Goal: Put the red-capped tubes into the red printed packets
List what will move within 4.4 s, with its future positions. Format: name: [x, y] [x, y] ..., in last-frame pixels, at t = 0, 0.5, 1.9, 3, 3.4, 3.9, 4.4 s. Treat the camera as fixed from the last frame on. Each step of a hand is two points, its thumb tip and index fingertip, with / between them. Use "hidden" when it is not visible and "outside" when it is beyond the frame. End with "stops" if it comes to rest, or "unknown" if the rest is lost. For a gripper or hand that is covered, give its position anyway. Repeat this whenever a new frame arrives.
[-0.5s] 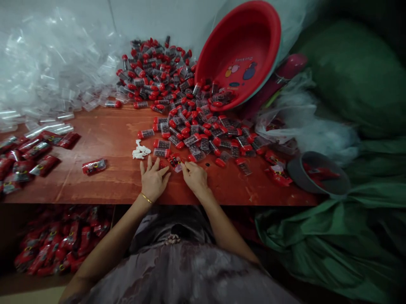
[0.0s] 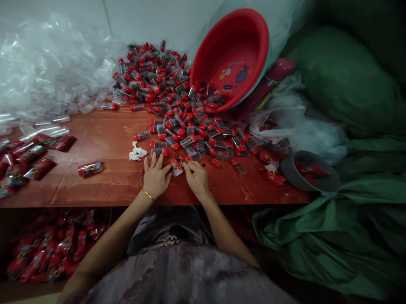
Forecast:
red printed packet: [177, 166] [178, 166] [187, 173] [184, 166] [180, 167] stops
red-capped tube: [219, 160] [219, 160] [205, 191] [191, 183] [188, 183] [186, 179] [185, 178]
left hand: [172, 172]/[172, 164] [183, 168]/[181, 168] [188, 165]/[184, 172] [194, 170]/[192, 177] [193, 173]/[190, 181] [185, 172]/[183, 184] [185, 170]/[184, 184]
right hand: [185, 164]/[181, 164] [184, 168]/[182, 175] [212, 189]/[211, 203] [196, 177]/[191, 188] [193, 175]/[188, 185] [187, 180]/[185, 184] [186, 181]/[186, 188]

